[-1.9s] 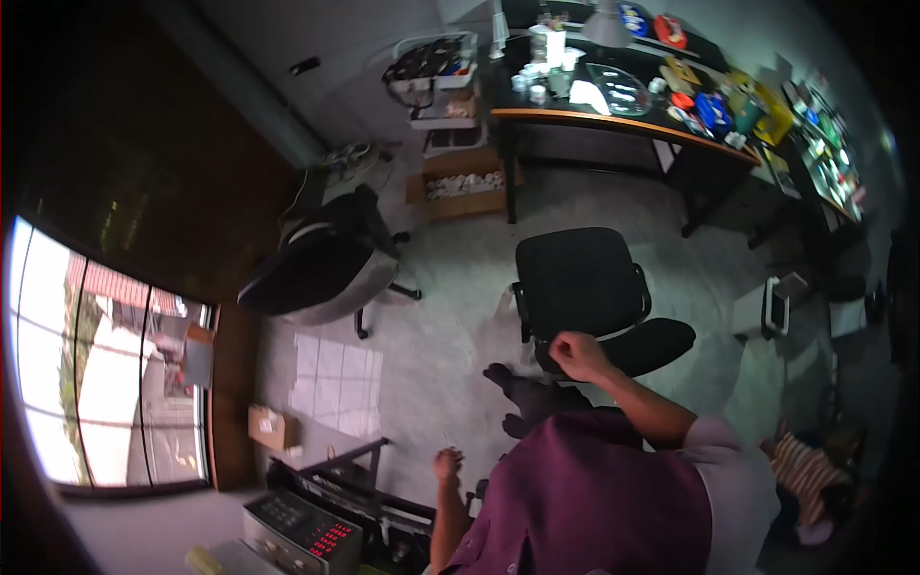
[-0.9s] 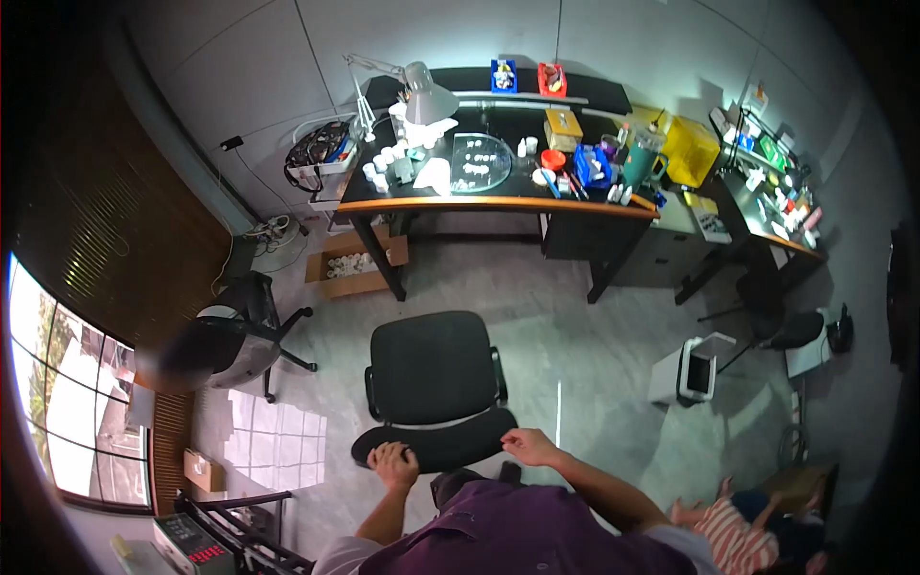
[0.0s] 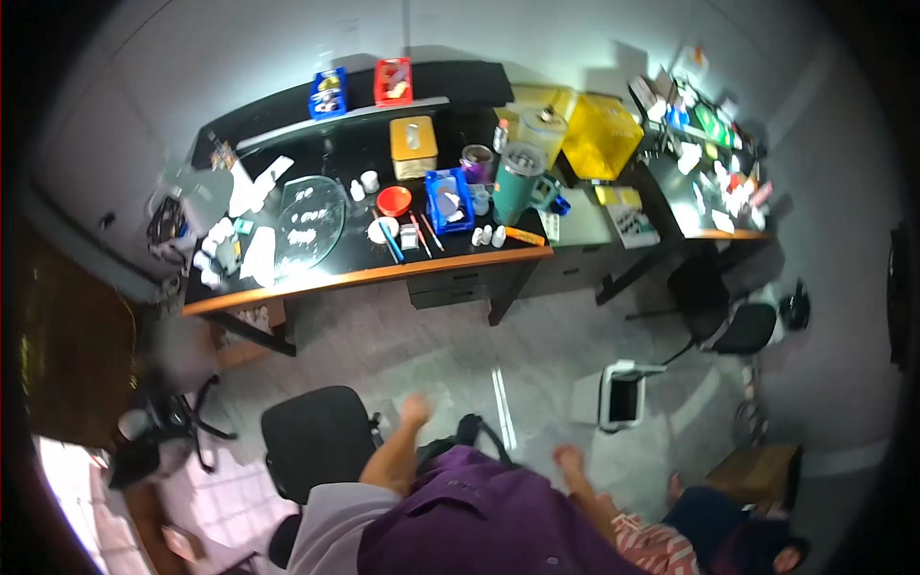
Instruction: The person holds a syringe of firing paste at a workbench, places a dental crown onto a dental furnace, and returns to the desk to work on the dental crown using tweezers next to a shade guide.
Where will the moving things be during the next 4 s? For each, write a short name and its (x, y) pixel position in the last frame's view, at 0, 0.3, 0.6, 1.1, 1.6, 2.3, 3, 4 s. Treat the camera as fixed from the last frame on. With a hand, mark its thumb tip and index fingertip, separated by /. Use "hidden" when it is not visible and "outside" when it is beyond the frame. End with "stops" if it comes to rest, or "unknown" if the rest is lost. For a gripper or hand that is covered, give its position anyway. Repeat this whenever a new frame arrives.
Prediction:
left hand: (428, 400)/(423, 397) (567, 300)/(567, 296) (442, 391)/(436, 395) (528, 327)/(522, 332) (630, 239)/(631, 241) (707, 230)/(705, 217) (689, 207)/(683, 194) (678, 202)/(669, 201)
right hand: (569, 449)/(565, 451) (580, 413)/(576, 413) (588, 443)/(587, 446) (652, 306)/(650, 306) (677, 333)/(675, 332) (741, 235)/(741, 237) (737, 221)/(739, 224) (737, 226)/(740, 230)

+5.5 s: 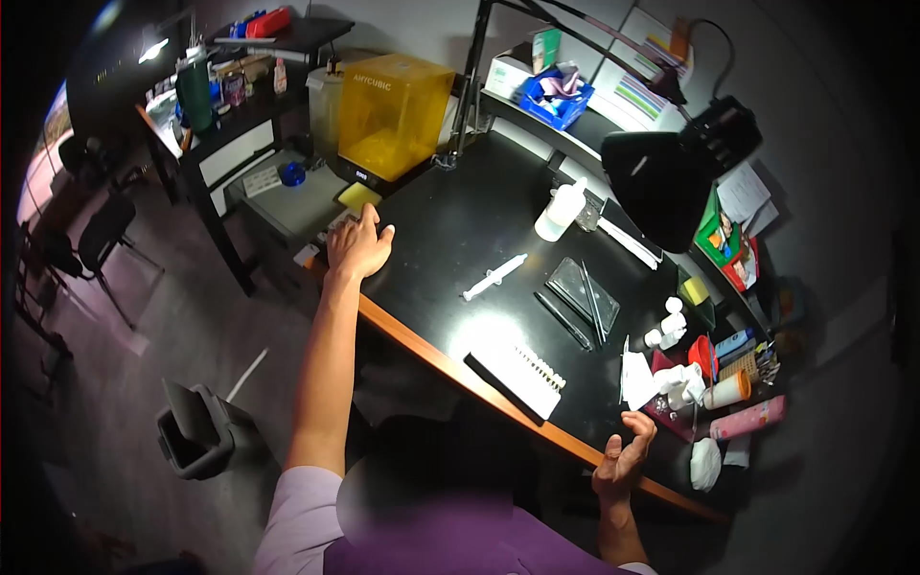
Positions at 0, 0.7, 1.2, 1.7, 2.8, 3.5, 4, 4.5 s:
right hand: (617, 436)/(618, 425) (597, 428)/(604, 425) (593, 426)/(601, 419) (599, 427)/(608, 415) (599, 429)/(604, 424) (592, 430)/(597, 426) (613, 434)/(612, 427) (625, 429)/(620, 427)

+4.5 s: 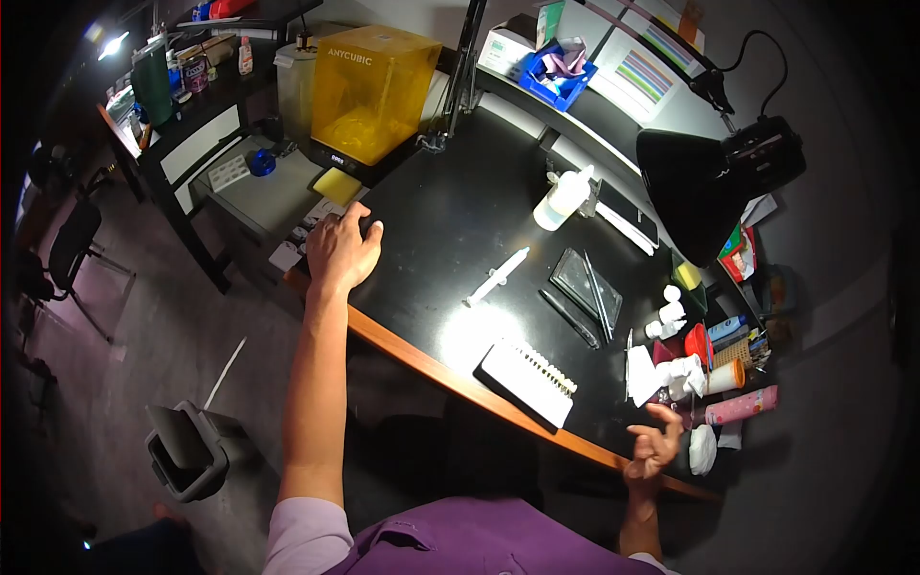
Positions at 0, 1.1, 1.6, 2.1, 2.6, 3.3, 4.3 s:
left hand: (378, 226)/(362, 200) (377, 221)/(358, 195) (377, 223)/(357, 198) (377, 225)/(359, 193) (371, 218)/(348, 189) (376, 227)/(339, 191) (425, 299)/(398, 255)
right hand: (641, 437)/(633, 430) (609, 448)/(616, 436) (610, 447)/(616, 433) (621, 446)/(627, 433) (616, 449)/(625, 447) (615, 454)/(622, 449) (640, 444)/(653, 417)

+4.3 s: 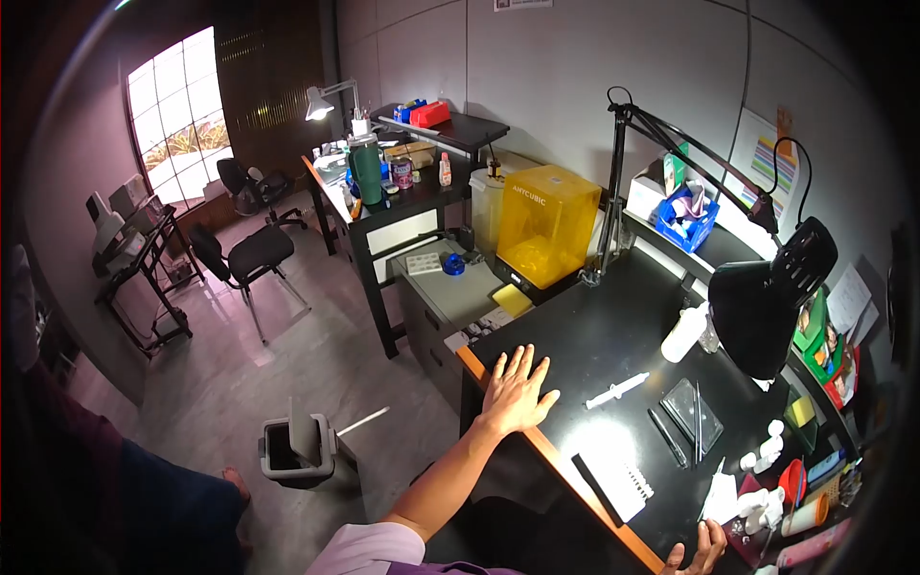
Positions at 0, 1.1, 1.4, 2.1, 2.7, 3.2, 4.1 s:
white syringe with light blue tip: (617, 390) (617, 390) (617, 390) (617, 390) (625, 380) (618, 379) (620, 364)
left hand: (554, 393)/(543, 357) (546, 428)/(551, 407) (544, 429)/(553, 409) (566, 408)/(568, 397) (626, 386)/(615, 375) (623, 376)/(609, 383) (619, 373)/(618, 367)
right hand: (683, 544)/(703, 523) (630, 560)/(673, 525) (633, 559)/(668, 528) (643, 550)/(657, 533) (636, 552)/(651, 535) (627, 523)/(631, 519) (642, 531)/(650, 524)

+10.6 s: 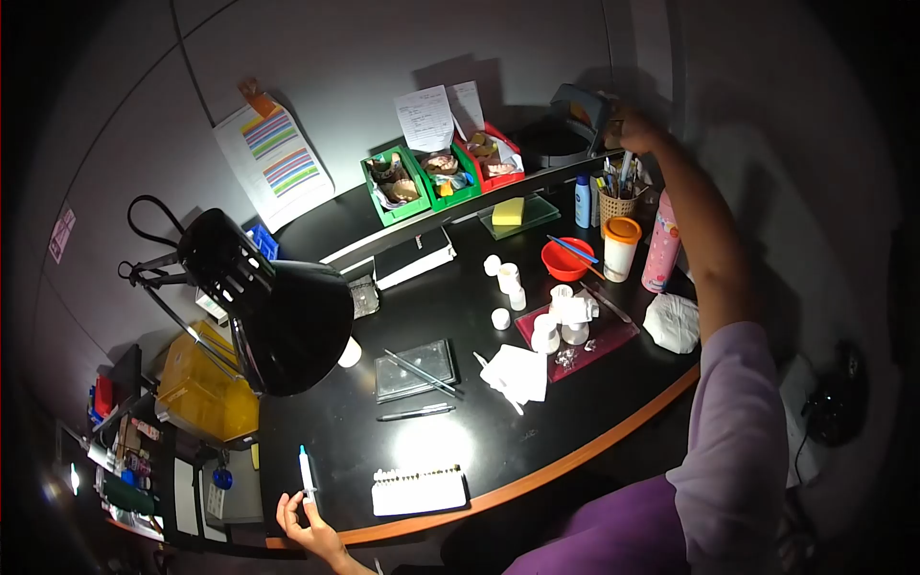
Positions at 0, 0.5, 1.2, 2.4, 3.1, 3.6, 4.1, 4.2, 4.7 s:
firing paste syringe with dark blue label: (627, 161) (574, 336) (456, 499) (386, 439) (412, 405) stops
left hand: (305, 504)/(301, 497) (383, 517)/(374, 495) (398, 499)/(410, 480) (346, 415)/(354, 393) (386, 399)/(393, 390) (388, 399)/(390, 411) (386, 395)/(384, 416) stops
right hand: (623, 139)/(622, 134) (621, 299)/(621, 296) (489, 488)/(484, 482) (579, 425)/(566, 396) (434, 419)/(424, 406) (437, 418)/(427, 402) (444, 398)/(434, 420) stops

